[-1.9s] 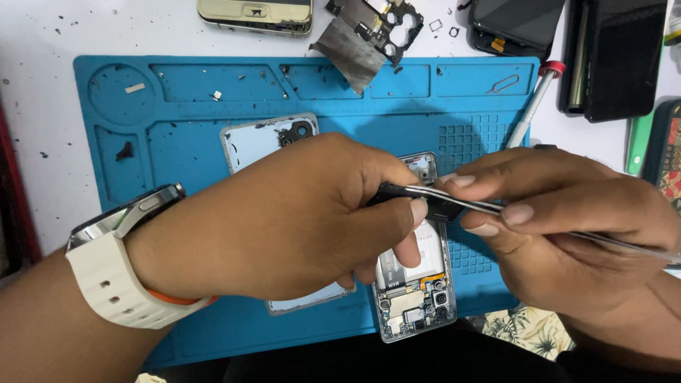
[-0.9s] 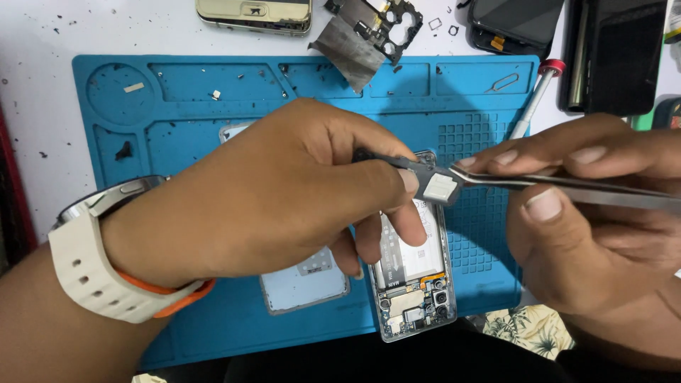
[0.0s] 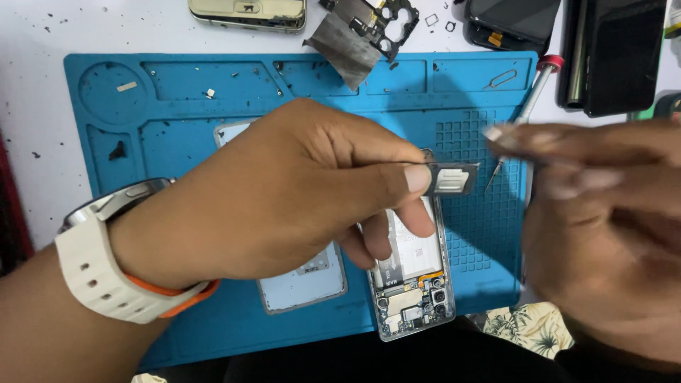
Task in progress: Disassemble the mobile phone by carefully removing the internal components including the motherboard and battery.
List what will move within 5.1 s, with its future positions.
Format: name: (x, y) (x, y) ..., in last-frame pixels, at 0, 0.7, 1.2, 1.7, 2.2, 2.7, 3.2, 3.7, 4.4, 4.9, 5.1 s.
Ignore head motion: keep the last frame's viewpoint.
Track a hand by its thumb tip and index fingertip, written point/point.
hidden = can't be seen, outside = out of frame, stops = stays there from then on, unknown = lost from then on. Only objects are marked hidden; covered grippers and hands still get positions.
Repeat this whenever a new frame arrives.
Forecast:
curved metal tweezers: (606, 166) (566, 193) (601, 142) (583, 195) (639, 143) (614, 137) (578, 213) (567, 213) (553, 202) (559, 203) (552, 196)
black loudspeaker module: (436, 178) (430, 168) (430, 165) (429, 163) (414, 118) (419, 129) (430, 171) (429, 174) (429, 179) (432, 180) (432, 185)
left hand: (423, 169)/(429, 231) (416, 159)/(430, 219) (418, 158)/(425, 221) (418, 158)/(437, 211) (400, 122)/(412, 146) (405, 143)/(413, 152) (414, 180)/(424, 175) (415, 185)/(429, 183) (418, 186)/(424, 206) (420, 186)/(435, 196) (418, 187)/(410, 213)
right hand: (566, 169)/(569, 187) (523, 192)/(558, 187) (593, 144)/(615, 134) (539, 181)/(576, 172) (606, 133)/(555, 109) (575, 142)/(556, 113) (529, 204)/(555, 187) (523, 211)/(534, 210) (525, 218)/(527, 212) (521, 208)/(549, 207) (535, 219)/(545, 209)

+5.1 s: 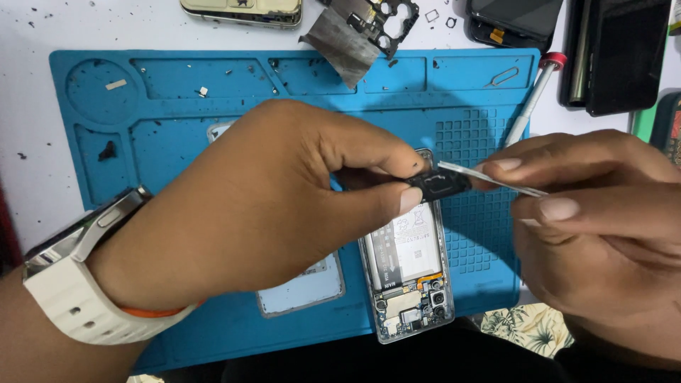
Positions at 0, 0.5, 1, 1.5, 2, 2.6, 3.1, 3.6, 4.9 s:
curved metal tweezers: (551, 197) (608, 160) (596, 102) (582, 103) (585, 100) (582, 105) (594, 113) (567, 210) (546, 211)
black loudspeaker module: (429, 186) (425, 177) (403, 150) (402, 146) (402, 145) (401, 143) (403, 145) (423, 178) (400, 170)
left hand: (414, 188)/(406, 215) (410, 179)/(430, 183) (385, 142)/(372, 193) (390, 136)/(382, 188) (388, 137)/(374, 187) (387, 140)/(389, 171) (387, 142)/(402, 153) (404, 167)/(372, 202) (364, 170)/(338, 187)
right hand: (534, 220)/(544, 211) (589, 167)/(541, 132) (580, 94)/(571, 96) (528, 108)/(546, 90) (502, 116)/(523, 97) (524, 111)/(521, 98) (547, 117)/(551, 101) (449, 175)/(455, 161) (449, 162)/(447, 151)

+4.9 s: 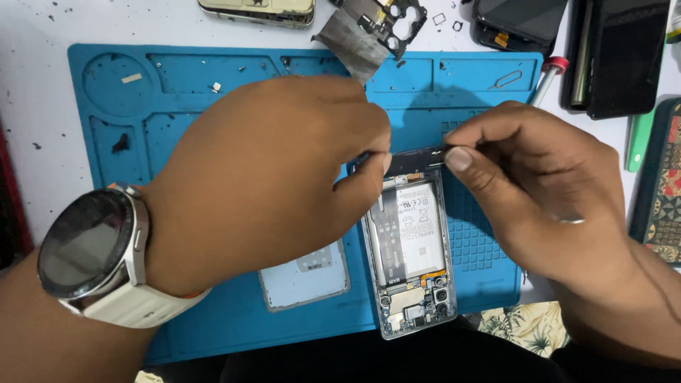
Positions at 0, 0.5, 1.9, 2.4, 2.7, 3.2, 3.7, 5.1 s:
curved metal tweezers: (548, 202) (500, 199) (455, 235) (454, 243) (451, 247) (444, 226) (446, 222) (546, 118)
black loudspeaker module: (406, 162) (402, 170) (396, 172) (393, 172) (394, 174) (391, 174) (388, 175) (402, 161)
left hand: (372, 160)/(346, 176) (364, 160)/(331, 188) (296, 193)/(309, 215) (316, 192)/(308, 230) (313, 199)/(307, 235) (311, 192)/(304, 221) (314, 187)/(308, 220) (333, 184)/(337, 199)
right hand: (454, 155)/(452, 144) (446, 155)/(447, 160) (425, 190)/(422, 167) (430, 213)/(415, 158) (445, 215)/(421, 171) (450, 198)/(405, 159) (446, 185)/(398, 161) (462, 146)/(473, 140)

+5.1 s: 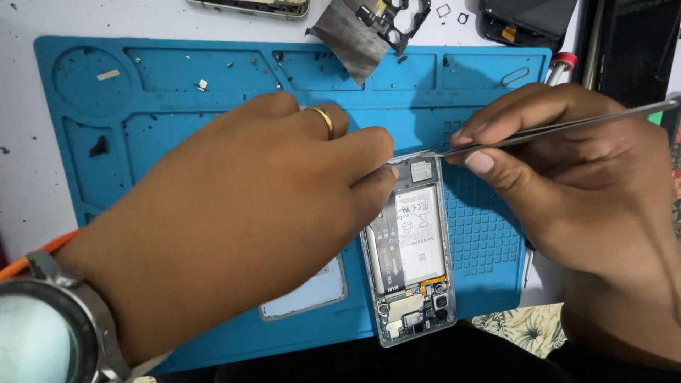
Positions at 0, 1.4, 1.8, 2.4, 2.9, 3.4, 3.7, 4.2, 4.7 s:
curved metal tweezers: (559, 127) (523, 159) (525, 155) (506, 165) (537, 156) (557, 156) (567, 176) (601, 141) (495, 139)
left hand: (329, 194)/(333, 209) (330, 196)/(338, 204) (327, 196)/(343, 199) (317, 195)/(326, 216) (312, 190)/(324, 216) (385, 220)/(385, 170) (419, 172)/(378, 161) (340, 131)/(348, 134) (302, 253)/(295, 221)
right hand: (467, 153)/(478, 147) (451, 173)/(454, 164) (454, 169)/(459, 156) (443, 179)/(447, 170) (456, 185)/(468, 183) (470, 178)/(494, 150) (477, 201)/(495, 157) (575, 137)/(559, 72) (474, 146)/(505, 64)

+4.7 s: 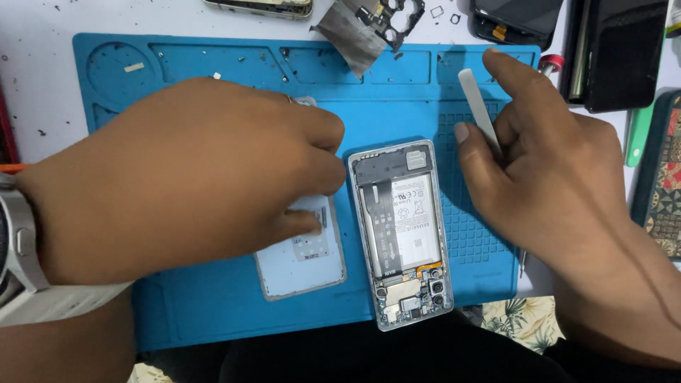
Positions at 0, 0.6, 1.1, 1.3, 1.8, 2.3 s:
curved metal tweezers: (487, 128) (456, 110) stops
black loudspeaker module: (390, 165) (390, 165) (408, 174) (421, 185) (434, 190) hidden
opened phone with exposed battery: (400, 235) (400, 235) (410, 244) (418, 247) (426, 248) (488, 248)
left hand: (305, 231)/(299, 201) (276, 198)/(289, 212) (267, 195)/(276, 215) (265, 192)/(284, 208) (281, 200)/(290, 212) (395, 182)/(408, 168)
right hand: (468, 134)/(495, 57) (385, 248)/(429, 127) (394, 271)/(448, 146) (402, 274)/(464, 159) (433, 237)/(451, 153) (507, 249)/(413, 166)

